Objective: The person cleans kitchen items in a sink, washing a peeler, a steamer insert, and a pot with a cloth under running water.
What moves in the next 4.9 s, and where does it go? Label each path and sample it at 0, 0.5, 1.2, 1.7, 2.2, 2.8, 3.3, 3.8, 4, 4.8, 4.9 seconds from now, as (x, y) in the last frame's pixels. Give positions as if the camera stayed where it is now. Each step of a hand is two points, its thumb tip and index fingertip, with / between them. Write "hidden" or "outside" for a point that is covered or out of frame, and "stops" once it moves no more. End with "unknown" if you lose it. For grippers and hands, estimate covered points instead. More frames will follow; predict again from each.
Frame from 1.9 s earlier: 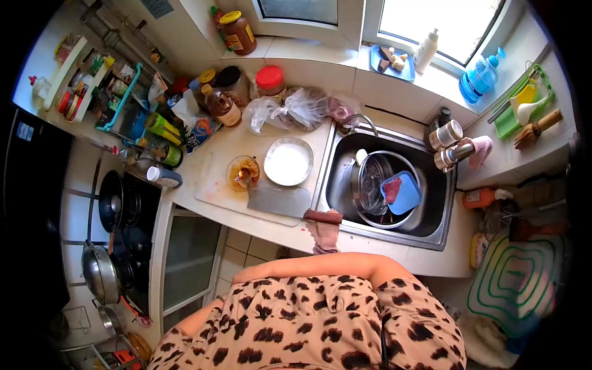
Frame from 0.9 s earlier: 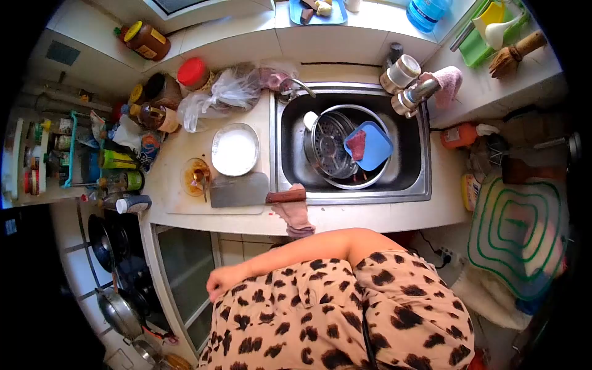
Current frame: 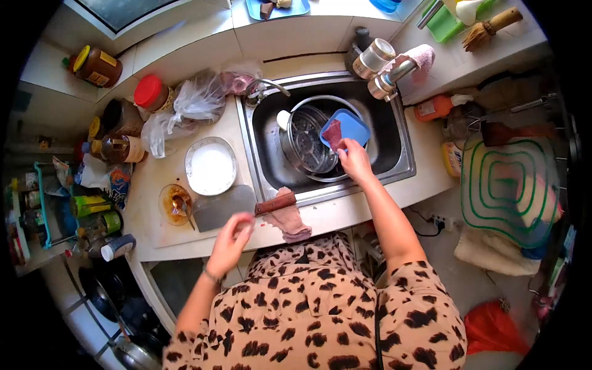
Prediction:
dark red dishcloth: (332, 135) (339, 129) (367, 134) (374, 6) (344, 5) (336, 3) (343, 4) (351, 5) outside (326, 32) (337, 30)
empty blue square plate: (346, 130) (346, 130) (344, 124) (317, 139) (303, 125) (307, 130) (304, 133) (305, 134) (307, 132) (273, 64) (265, 34)
left hand: (251, 231)/(251, 219) (320, 150)/(313, 132) (332, 140)/(330, 133) (301, 151)/(298, 142) (284, 136)/(283, 130) (289, 142)/(290, 137) (285, 146)/(286, 140) (286, 145)/(287, 139) (286, 145)/(287, 139) (259, 77)/(259, 68) (262, 47)/(262, 41)
right hand: (336, 152)/(339, 145) (344, 136)/(347, 126) (370, 137)/(372, 127) (378, 8)/(373, 4) outside outside outside outside outside (338, 29)/(331, 29) (352, 29)/(338, 27)

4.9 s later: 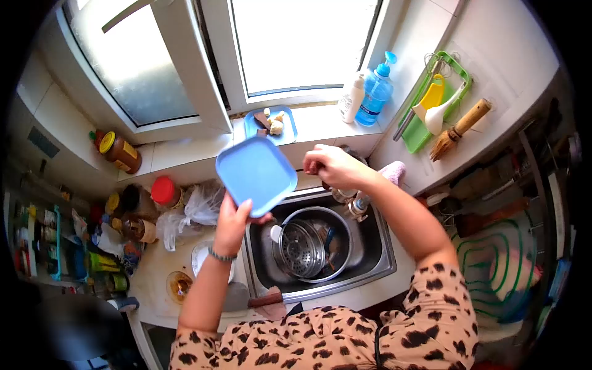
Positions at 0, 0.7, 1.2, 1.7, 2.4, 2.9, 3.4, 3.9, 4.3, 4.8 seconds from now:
dark red dishcloth: (314, 168) (365, 245) (329, 244) (308, 198) (249, 123) (250, 141) (269, 172) (354, 224) (339, 225) (321, 225)
empty blue square plate: (256, 175) (319, 114) (318, 121) stops
blue plate with ginger pieces: (271, 125) (271, 125) (269, 129) (252, 166) (208, 230) (211, 227) (212, 235) (250, 251) (263, 255) (266, 254)
left hand: (251, 196)/(252, 187) (318, 127)/(305, 120) (249, 140)/(267, 149) (237, 184)/(239, 172) (197, 254)/(197, 242) (198, 250)/(199, 238) (197, 259)/(198, 246) (231, 273)/(230, 260) (245, 279)/(244, 266) (248, 276)/(247, 263)
right hand: (325, 171)/(313, 171) (374, 242)/(365, 234) (338, 237)/(327, 229) (313, 187)/(313, 176) (251, 132)/(252, 129) (259, 133)/(257, 133) (274, 173)/(270, 173) (362, 201)/(353, 203) (364, 183)/(351, 186) (326, 222)/(325, 216)

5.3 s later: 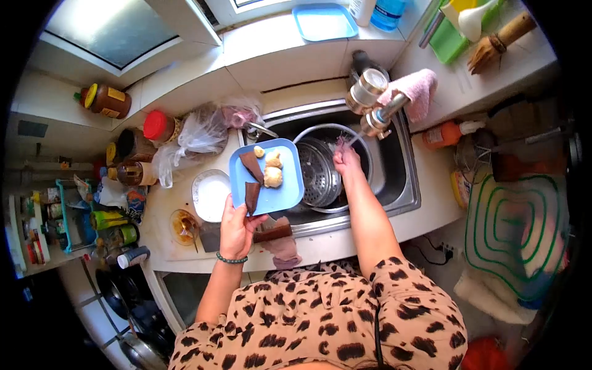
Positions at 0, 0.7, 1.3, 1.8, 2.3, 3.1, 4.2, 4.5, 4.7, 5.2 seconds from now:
dark red dishcloth: (341, 148) (343, 152) (345, 154) (338, 148) (347, 158) (335, 156) (340, 171) (344, 160) (344, 157) (343, 165)
blue plate with ginger pieces: (266, 176) (274, 170) (268, 55) (253, 43) stops
left hand: (244, 203)/(243, 188) (249, 195)/(251, 180) (242, 75)/(250, 68) (286, 117)/(276, 107) (338, 140)/(333, 136) (334, 144)/(342, 156) (334, 147)/(342, 152) (335, 141)/(348, 144) (337, 145)/(343, 142) (339, 161)/(344, 148)
right hand: (342, 140)/(341, 137) (346, 140)/(341, 141) (347, 141)/(345, 142) (346, 142)/(339, 138) (350, 146)/(348, 145) (340, 144)/(339, 151) (339, 145)/(339, 150) (353, 141)/(349, 145) (358, 144)/(353, 146) (371, 125)/(376, 105)

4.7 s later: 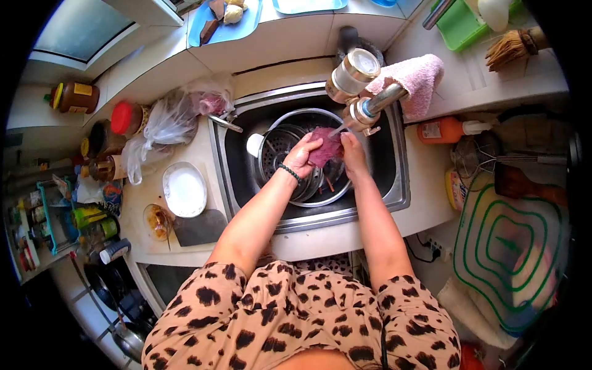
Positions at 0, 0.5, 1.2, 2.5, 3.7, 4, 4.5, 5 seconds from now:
dark red dishcloth: (326, 147) (325, 156) (318, 165) (311, 169) (312, 175) (317, 167) (298, 164) (315, 162)
left hand: (318, 135)/(326, 130) (320, 152)/(327, 137) (309, 155)/(313, 153) (306, 157)/(311, 163) (309, 160)/(315, 163) (299, 160)/(308, 158) (302, 156)/(310, 163) (315, 156)/(325, 161)
right hand: (343, 133)/(337, 135) (358, 114)/(365, 92) (326, 152)/(322, 154) (319, 159)/(319, 159) (316, 167)/(316, 160) (332, 158)/(330, 156) (303, 166)/(307, 170) (315, 160)/(316, 168)

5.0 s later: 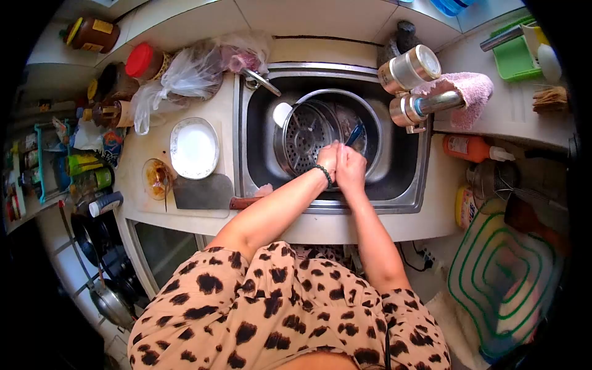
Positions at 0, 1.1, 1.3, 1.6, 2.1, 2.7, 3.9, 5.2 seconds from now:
dark red dishcloth: (339, 146) (310, 115) (300, 129) (305, 150) (343, 120) (290, 148) (342, 112) (289, 154)
perforated steel steamer insert: (308, 138) (312, 136) (312, 138) (299, 135) (293, 136) (309, 143) (308, 132) (313, 135)
left hand: (339, 140)/(348, 147) (298, 127)/(283, 118) (299, 125)/(285, 117) (285, 128)/(269, 114) (277, 129)/(258, 117) (293, 131)/(286, 123) (292, 122)/(280, 106) (292, 122)/(286, 110)
right hand: (342, 144)/(340, 153) (308, 113)/(311, 111) (293, 132)/(291, 128) (318, 149)/(316, 148) (340, 120)/(339, 116) (291, 147)/(289, 141) (343, 125)/(341, 120) (300, 152)/(296, 147)

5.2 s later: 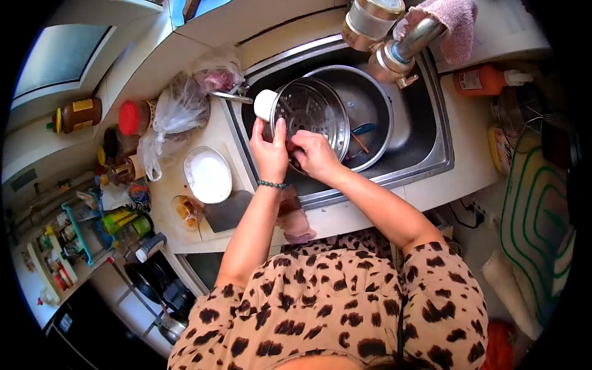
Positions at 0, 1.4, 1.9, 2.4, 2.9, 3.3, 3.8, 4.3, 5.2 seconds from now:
dark red dishcloth: (295, 151) (352, 106) (315, 111) (298, 162) (296, 114) (297, 114) (290, 127) (292, 143) (353, 117)
perforated steel steamer insert: (310, 125) (287, 132) (305, 132) (312, 130) (328, 136) (327, 137) (324, 137) (317, 141) (289, 131)
left hand: (282, 120)/(273, 111) (245, 138)/(240, 127) (286, 135)/(267, 111) (277, 124)/(268, 107) (289, 127)/(279, 108) (286, 128)/(277, 111) (284, 136)/(272, 119) (284, 139)/(273, 122) (264, 131)/(246, 112)
right hand: (305, 145)/(300, 142) (356, 107)/(355, 102) (312, 105)/(314, 101) (302, 170)/(297, 167) (296, 119)/(293, 112) (296, 125)/(294, 123) (294, 129)/(292, 125) (300, 139)/(296, 136) (356, 116)/(357, 116)

